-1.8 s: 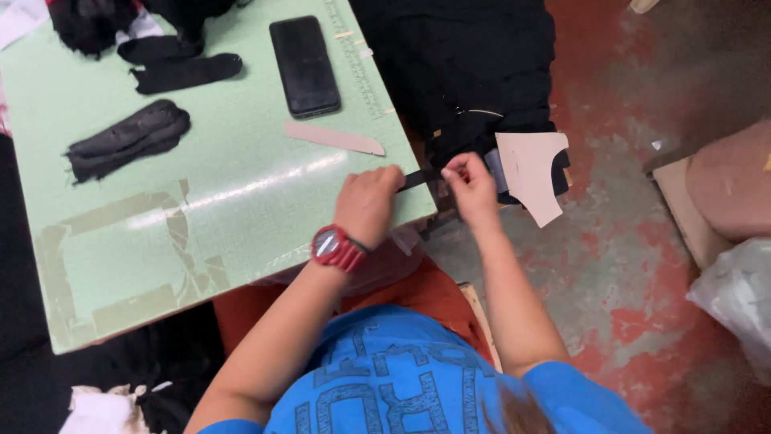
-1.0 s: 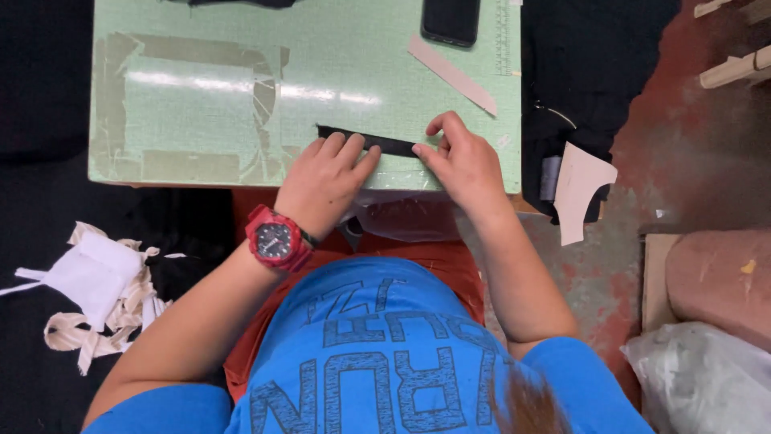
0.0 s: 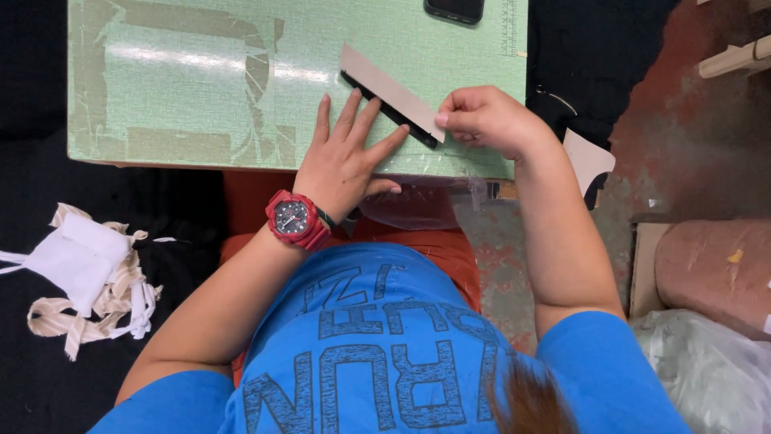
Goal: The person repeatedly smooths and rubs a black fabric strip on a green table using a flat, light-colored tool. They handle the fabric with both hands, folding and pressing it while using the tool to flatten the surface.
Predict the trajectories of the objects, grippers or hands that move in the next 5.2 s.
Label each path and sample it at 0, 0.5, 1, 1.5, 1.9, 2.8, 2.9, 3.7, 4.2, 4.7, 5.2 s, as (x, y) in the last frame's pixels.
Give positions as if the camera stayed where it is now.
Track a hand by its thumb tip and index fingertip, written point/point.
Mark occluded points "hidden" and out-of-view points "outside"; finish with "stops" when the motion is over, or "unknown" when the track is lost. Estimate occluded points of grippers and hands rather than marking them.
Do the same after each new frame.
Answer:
beige cardboard template strip: (392, 93) (386, 99) (385, 95) (386, 95) (384, 95) (384, 93) (387, 95) (373, 78) (364, 70) (394, 94) (443, 57)
black fabric strip: (389, 111) (392, 119) (385, 111) (384, 109) (384, 111) (381, 106) (385, 108) (369, 90) (364, 86) (382, 101) (381, 104)
short red marking pencil: hidden hidden hidden (460, 114) (440, 122) hidden hidden (352, 62) (346, 67) (410, 13) (430, 108)
left hand: (403, 188)/(408, 129) (401, 190)/(410, 128) (399, 194)/(411, 127) (396, 195)/(409, 125) (394, 196)/(410, 124) (393, 195)/(409, 124) (395, 192)/(409, 127) (389, 196)/(397, 131) (389, 197)/(386, 142) (402, 204)/(406, 123) (353, 111)/(345, 90)
right hand: (441, 122)/(442, 126) (433, 131)/(436, 132) (435, 127)/(437, 131) (454, 106)/(465, 104) (419, 124)/(426, 130) (401, 138)/(411, 139) (431, 106)/(427, 112) (347, 60)/(347, 70) (341, 68)/(342, 76) (405, 6)/(406, 27) (424, 114)/(421, 110)

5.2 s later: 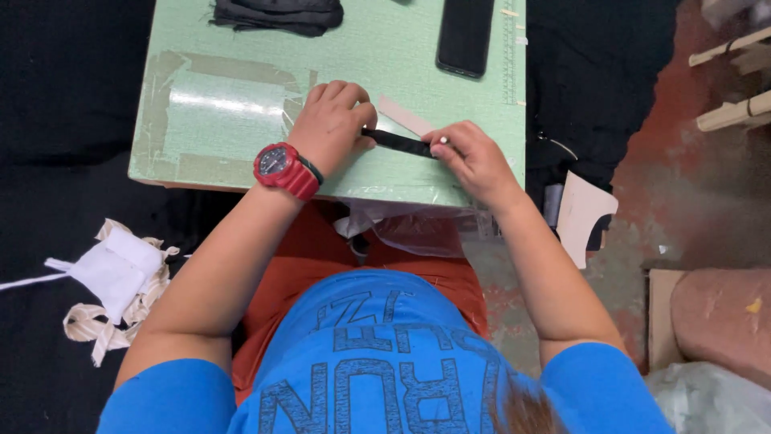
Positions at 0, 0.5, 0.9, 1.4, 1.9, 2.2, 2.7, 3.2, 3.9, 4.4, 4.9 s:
black fabric strip: (395, 141) (387, 155) (385, 150) (382, 153) (377, 156) (377, 155) (382, 155) (378, 92) (277, 4) stops
black fabric strip: hidden hidden hidden hidden hidden hidden hidden outside outside outside (392, 164)
short red marking pencil: (438, 142) (467, 115) (432, 136) (419, 133) (385, 144) (383, 145) (503, 102) (490, 118) (488, 121) (497, 119) hidden
left hand: (370, 146)/(365, 127) (352, 146)/(338, 115) (425, 210)/(411, 160) (418, 215)/(410, 162) (373, 216)/(357, 167) (371, 215)/(357, 166) (373, 192)/(355, 154) (374, 87)/(359, 86) (396, 12)/outside outside (413, 171)/(412, 171)
right hand: (433, 147)/(430, 145) (461, 113)/(459, 108) (429, 134)/(428, 132) (406, 133)/(420, 136) (381, 142)/(379, 143) (376, 143)/(378, 145) (507, 91)/(501, 96) (490, 113)/(487, 114) (489, 117)/(482, 120) (497, 113)/(490, 119) (437, 169)/(431, 149)

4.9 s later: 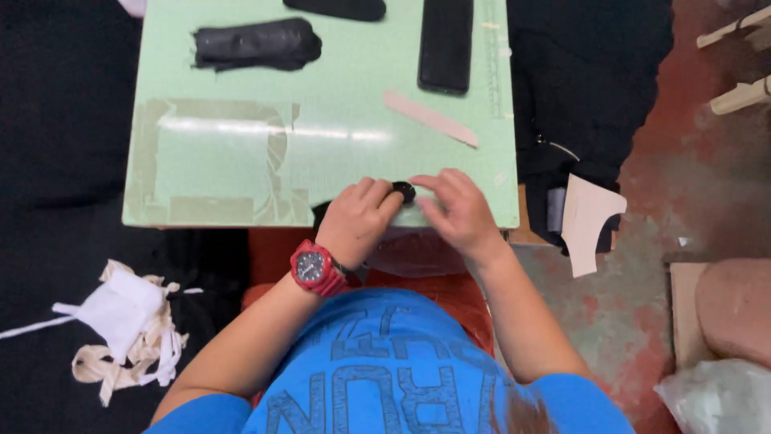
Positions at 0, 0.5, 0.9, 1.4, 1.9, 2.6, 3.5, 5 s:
beige cardboard template strip: (431, 118) (431, 118) (431, 118) (431, 118) (431, 118) (431, 118) (431, 118) (380, 157)
black fabric strip: (367, 203) (355, 199) (353, 196) (351, 195) (383, 202) (503, 183) (528, 191) (358, 184)
left hand: (396, 202)/(395, 202) (338, 206)/(331, 204) (331, 197)/(316, 202) (330, 199)/(304, 192) (359, 203)/(354, 211) (484, 182)/(481, 184) (531, 194)/(525, 190) (376, 219)/(370, 188)
right hand: (418, 199)/(411, 180) (402, 201)/(402, 198) (400, 194)/(411, 197) (403, 198)/(413, 186) (406, 199)/(402, 195) (514, 184)/(514, 184) (490, 198)/(495, 188) (416, 178)/(417, 172)

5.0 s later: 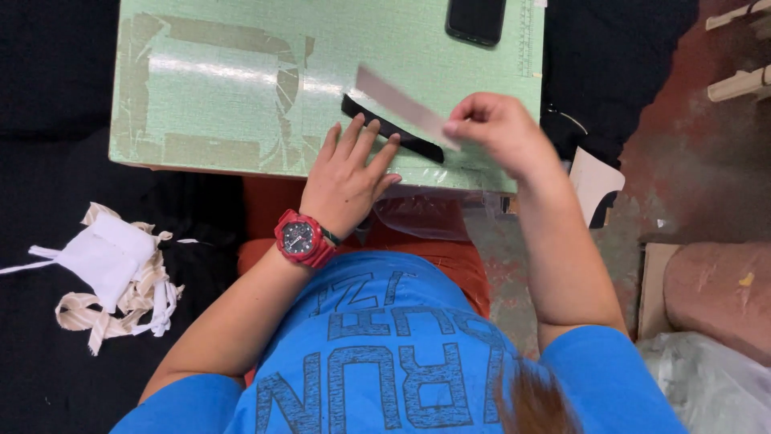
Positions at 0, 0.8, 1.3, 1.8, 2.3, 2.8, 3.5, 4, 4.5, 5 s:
beige cardboard template strip: (406, 106) (390, 123) (393, 122) (389, 120) (389, 120) (392, 123) hidden hidden (425, 76) (479, 86)
black fabric strip: (393, 130) (388, 134) (386, 133) (381, 131) (381, 131) (380, 133) (343, 114) (364, 124) (387, 134) (424, 148)
short red marking pencil: hidden hidden (458, 132) (438, 141) (431, 145) (446, 77) (347, 94) (341, 96) (417, 79) (545, 78)
left hand: (401, 173)/(397, 138) (401, 171)/(404, 140) (402, 169)/(403, 139) (401, 170)/(401, 140) (401, 169)/(401, 139) (396, 172)/(399, 143) (395, 171)/(384, 160) (395, 171)/(381, 164) (399, 172)/(398, 139) (410, 149)/(402, 141)
right hand: (445, 131)/(446, 125) (429, 149)/(435, 143) (453, 144)/(457, 126) (430, 146)/(430, 144) (421, 150)/(428, 147) (433, 75)/(442, 79) (341, 102)/(342, 97) (336, 106)/(339, 99) (401, 84)/(408, 80) (531, 76)/(537, 75)

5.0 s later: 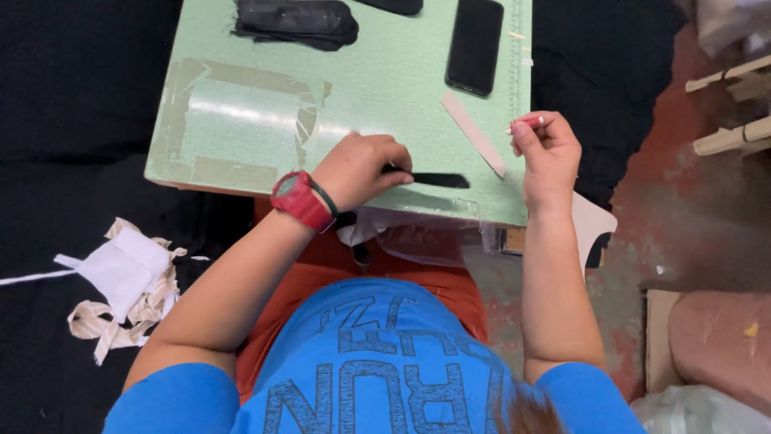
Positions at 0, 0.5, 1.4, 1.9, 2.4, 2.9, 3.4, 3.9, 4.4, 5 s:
black fabric strip: (422, 178) (390, 178) (388, 177) (375, 176) (392, 176) (297, 19) (288, 18) stops
black fabric strip: outside outside outside outside outside outside outside outside (390, 164) (381, 165)
short red marking pencil: (528, 123) (443, 162) (440, 147) (386, 166) (487, 150) (477, 164) (477, 159) (495, 154) (465, 165) (432, 176)
left hand: (409, 180)/(402, 173) (416, 214)/(415, 187) (387, 227)/(383, 186) (363, 225)/(362, 189) (377, 174)/(365, 145) (288, 17)/(275, 1) (393, 16)/(395, 7) outside (404, 183)/(410, 176) (354, 174)/(338, 178)
right hand: (516, 121)/(520, 120) (433, 164)/(431, 161) (426, 150)/(427, 151) (377, 171)/(382, 170) (474, 149)/(479, 158) (460, 161)/(466, 165) (460, 158)/(464, 163) (484, 149)/(479, 151) (421, 182)/(421, 173) (419, 174)/(430, 177)

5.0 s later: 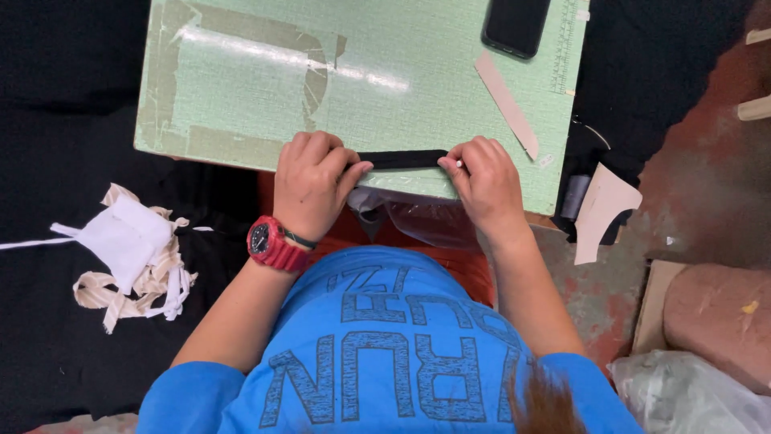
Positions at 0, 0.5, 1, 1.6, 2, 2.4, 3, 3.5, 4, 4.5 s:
beige cardboard template strip: (507, 105) (507, 105) (507, 105) (507, 105) (507, 105) (507, 105) (507, 105) (502, 107) (492, 111) (489, 109)
black fabric strip: (400, 158) (394, 158) (410, 165) (535, 183) (553, 190) (543, 188) (431, 158) (425, 149) (431, 147) (431, 146)
short red marking pencil: (455, 163) (456, 154) (517, 171) (580, 189) (579, 193) (578, 197) (558, 163) (538, 130) (531, 130) (520, 133)
left hand: (368, 160)/(349, 163) (363, 154)/(332, 158) (379, 170)/(373, 171) (516, 179)/(511, 177) (565, 190)/(562, 192) (527, 186)/(530, 188) (400, 167)/(415, 166) (421, 184)/(428, 157) (434, 196)/(439, 159) (433, 197)/(438, 158)
right hand: (441, 160)/(453, 163) (436, 157)/(457, 158) (436, 158)/(422, 151) (569, 185)/(569, 187) (525, 191)/(523, 182) (568, 192)/(573, 197) (455, 164)/(476, 163) (516, 141)/(534, 137) (505, 147)/(525, 139) (502, 147)/(512, 143)

